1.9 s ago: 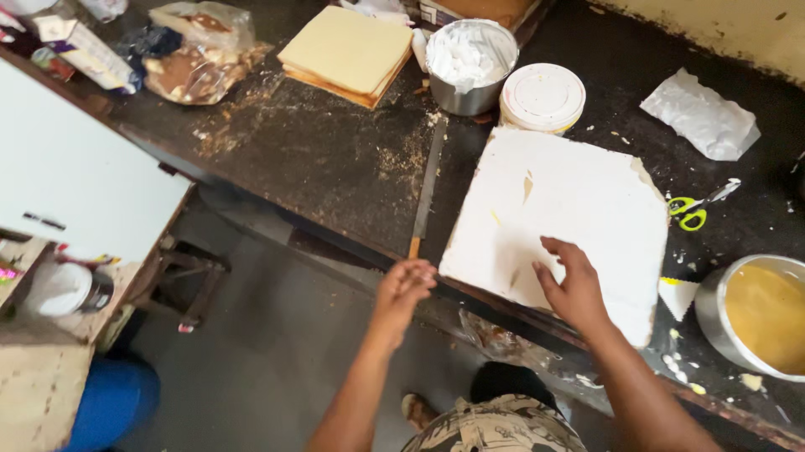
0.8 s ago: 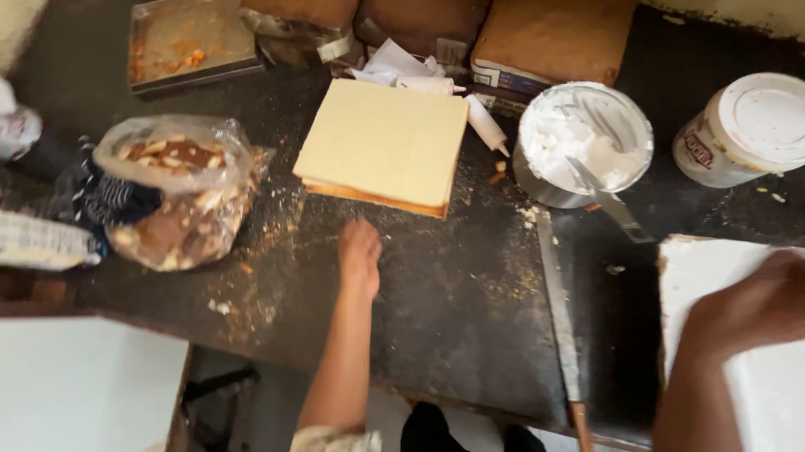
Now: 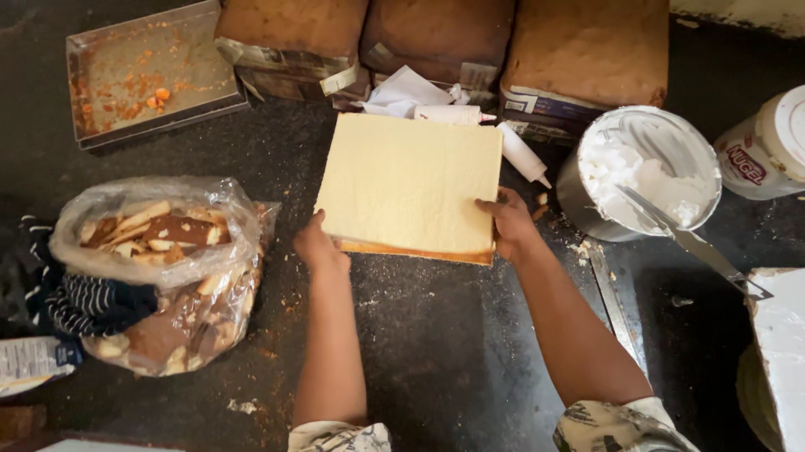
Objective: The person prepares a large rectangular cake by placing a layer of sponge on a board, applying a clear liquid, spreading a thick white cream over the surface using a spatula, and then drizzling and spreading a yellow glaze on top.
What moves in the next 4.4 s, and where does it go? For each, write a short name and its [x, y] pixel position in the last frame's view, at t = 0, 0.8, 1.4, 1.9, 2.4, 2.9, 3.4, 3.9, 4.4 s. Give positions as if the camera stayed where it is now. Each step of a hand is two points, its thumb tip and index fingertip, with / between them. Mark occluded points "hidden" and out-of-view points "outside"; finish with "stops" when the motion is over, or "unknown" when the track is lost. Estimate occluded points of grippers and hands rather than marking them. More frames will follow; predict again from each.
pale yellow rectangular sponge cake layer: [410, 183] [419, 262] [637, 425] outside outside outside outside outside outside
white square cake board with worn corners: [784, 352] [784, 352] [784, 352] [784, 352] [784, 352] [784, 352] outside outside outside
left hand: [321, 211]/[319, 217] [316, 267]/[339, 249] [514, 324]/[538, 327] outside outside outside/[791, 369] outside outside outside
right hand: [479, 200]/[487, 190] [534, 257]/[471, 256] outside outside outside outside outside outside outside

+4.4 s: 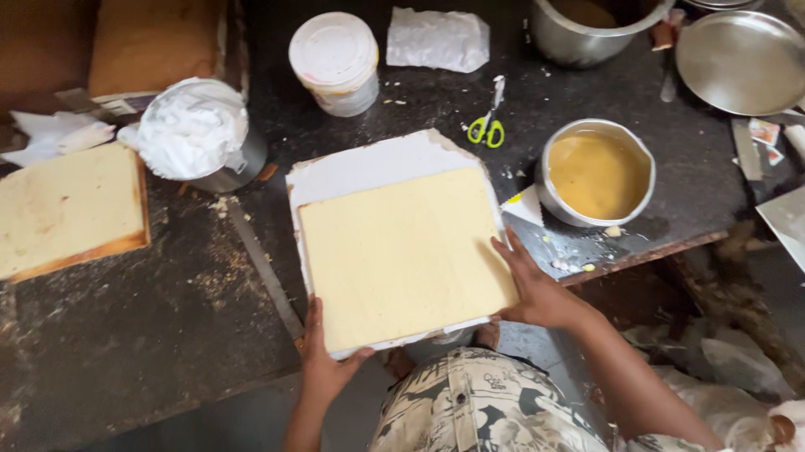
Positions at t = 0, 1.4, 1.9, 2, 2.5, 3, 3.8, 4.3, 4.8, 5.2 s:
pale yellow rectangular sponge cake layer: [405, 259] [444, 193] [432, 235] [434, 241] [442, 224] [465, 204] [478, 207] [484, 210] [493, 199] [491, 204]
white square cake board with worn corners: [400, 241] [432, 183] [424, 219] [428, 226] [433, 213] [469, 184] [479, 185] [471, 194] [483, 180] [483, 183]
left hand: [371, 347]/[316, 301] [359, 237]/[352, 221] [338, 277]/[350, 268] [339, 275]/[351, 268] [360, 249]/[367, 240] [388, 227]/[391, 223] [404, 242]/[408, 236] [389, 175]/[386, 164] [373, 161]/[396, 159] [374, 160]/[401, 158]
right hand: [499, 321]/[490, 239] [518, 230]/[533, 164] [526, 257]/[554, 194] [533, 237]/[554, 196] [527, 192]/[522, 194] [561, 161]/[543, 170] [615, 140]/[616, 145] [535, 128]/[523, 124] [612, 152]/[603, 152] [512, 133]/[498, 144]

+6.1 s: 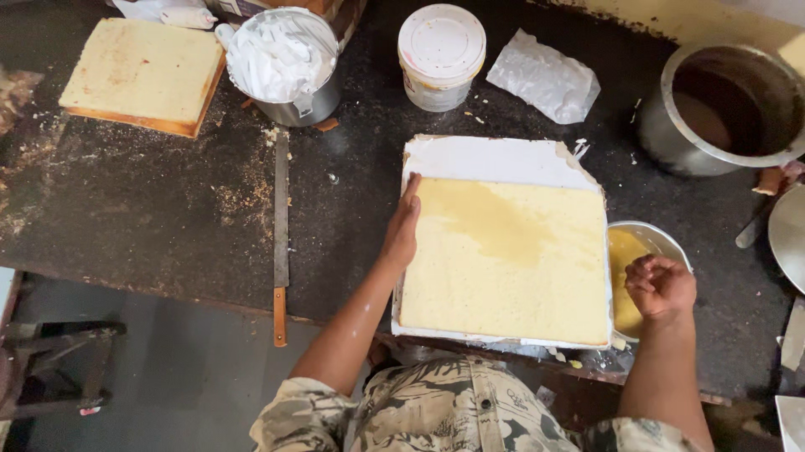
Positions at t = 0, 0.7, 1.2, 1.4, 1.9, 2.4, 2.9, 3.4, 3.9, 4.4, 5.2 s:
white square cake board with worn corners: [503, 240] [504, 240] [506, 239] [509, 234] [503, 237] [501, 234] [502, 238] [517, 246] [520, 241] [523, 249] [519, 248]
left hand: [416, 200]/[417, 175] [422, 187]/[428, 167] [418, 202]/[427, 179] [417, 203]/[428, 179] [419, 196]/[431, 177] [402, 207]/[420, 188] [411, 196]/[429, 181] [380, 209]/[397, 198] [399, 190]/[421, 183] [402, 187]/[425, 183] [418, 208]/[414, 184]
right hand: [653, 252]/[650, 257] [660, 216]/[637, 217] [654, 255]/[646, 261] [619, 226]/[608, 232] [669, 237]/[654, 234] [647, 249]/[642, 247] [534, 209]/[519, 205] [674, 270]/[659, 270] [571, 231]/[562, 237] [692, 251]/[674, 242] [538, 228]/[527, 233]

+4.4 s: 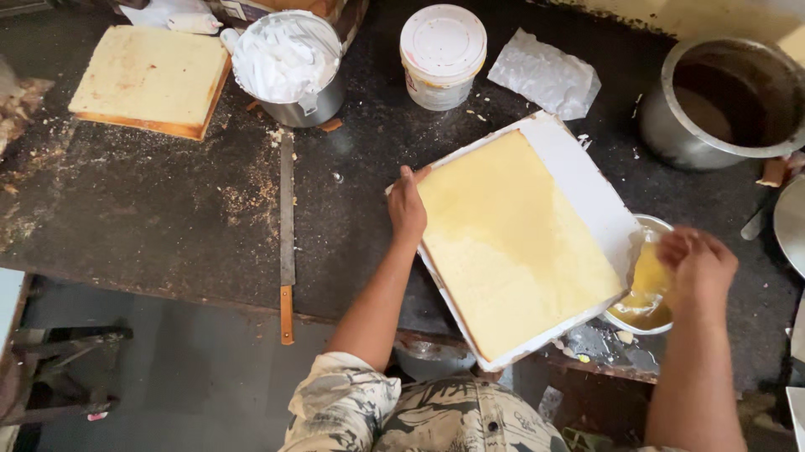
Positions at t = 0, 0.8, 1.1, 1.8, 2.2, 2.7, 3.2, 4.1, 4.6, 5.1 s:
pale yellow rectangular sponge cake layer: [513, 241] [497, 234] [499, 236] [505, 231] [507, 237] [519, 229] [514, 231] [518, 228] [525, 230] [519, 234]
white square cake board with worn corners: [523, 235] [519, 234] [513, 239] [528, 236] [531, 245] [539, 240] [531, 243] [537, 245] [537, 247] [529, 256]
left hand: [405, 171]/[428, 169] [421, 192]/[417, 169] [420, 188]/[417, 167] [434, 191]/[439, 169] [445, 185]/[450, 165] [439, 204]/[455, 189] [446, 196]/[463, 185] [422, 214]/[427, 198] [423, 206]/[436, 195] [435, 177]/[447, 174]
right hand: [689, 240]/[672, 232] [538, 214]/[528, 219] [586, 208]/[571, 200] [675, 248]/[668, 254] [547, 212]/[529, 211] [663, 262]/[649, 257] [595, 225]/[582, 230] [659, 265]/[656, 261] [543, 234]/[525, 223] [701, 257]/[679, 250]

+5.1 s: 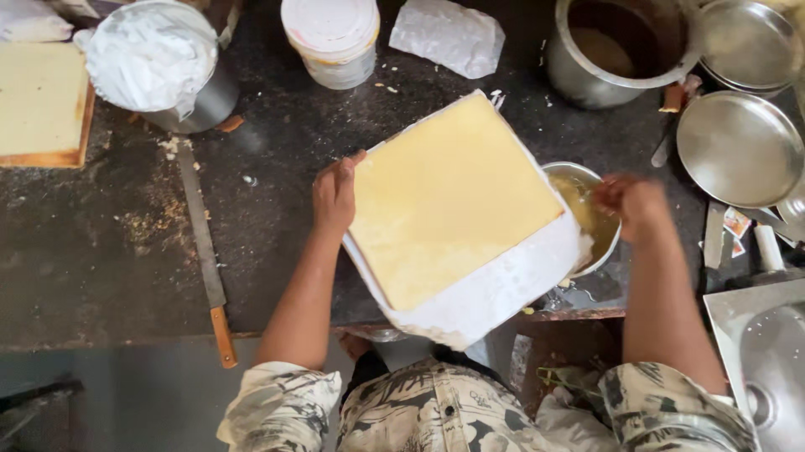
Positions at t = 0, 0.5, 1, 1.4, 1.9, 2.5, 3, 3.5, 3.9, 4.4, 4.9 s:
pale yellow rectangular sponge cake layer: [447, 201] [457, 197] [457, 201] [469, 193] [472, 197] [473, 194] [470, 194] [468, 202] [470, 193] [465, 191] [469, 197]
white square cake board with worn corners: [460, 221] [470, 222] [467, 229] [477, 221] [478, 227] [477, 223] [473, 221] [467, 230] [470, 219] [465, 220] [466, 225]
left hand: [346, 162]/[362, 155] [351, 139]/[372, 140] [362, 136]/[386, 139] [362, 159]/[355, 134] [370, 164]/[369, 141] [371, 176]/[371, 150] [377, 187]/[373, 160] [380, 186]/[375, 161] [376, 197]/[373, 170] [377, 196]/[373, 170] [379, 186]/[374, 161]
right hand: [622, 182]/[603, 180] [601, 178]/[595, 186] [521, 138]/[507, 135] [581, 186]/[570, 193] [487, 159]/[474, 172] [592, 184]/[589, 193] [551, 163]/[542, 171] [565, 142]/[548, 137] [589, 181]/[581, 187] [483, 182]/[467, 198] [604, 170]/[589, 173]

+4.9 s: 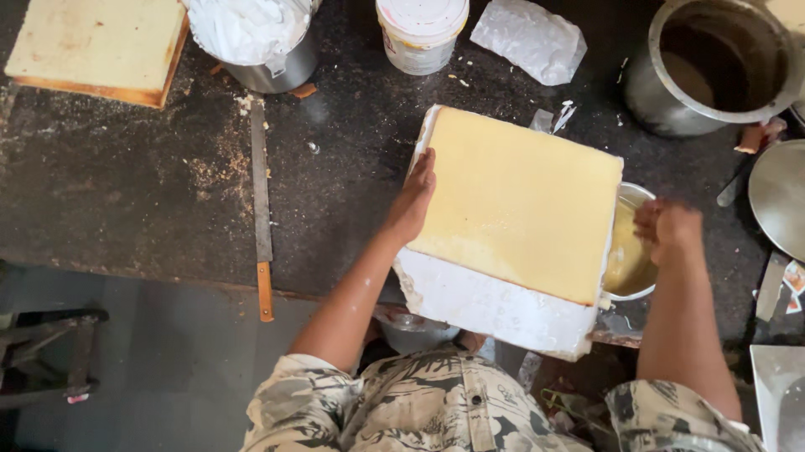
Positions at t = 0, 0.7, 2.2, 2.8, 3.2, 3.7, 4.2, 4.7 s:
pale yellow rectangular sponge cake layer: [518, 203] [524, 209] [515, 225] [520, 233] [515, 234] [510, 238] [510, 233] [525, 241]
white square cake board with worn corners: [509, 231] [508, 236] [491, 238] [496, 239] [489, 238] [482, 240] [484, 236] [497, 242]
left hand: [430, 175]/[428, 149] [409, 188]/[421, 169] [438, 166]/[434, 141] [446, 211]/[441, 180] [437, 193]/[445, 166] [438, 190]/[448, 166] [482, 222]/[466, 175] [492, 216]/[479, 177]
right hand: [661, 203]/[645, 204] [538, 187]/[526, 197] [522, 157]/[501, 164] [631, 226]/[623, 235] [572, 201]/[558, 208] [659, 185]/[643, 185] [628, 211]/[619, 215] [518, 195]/[517, 178]

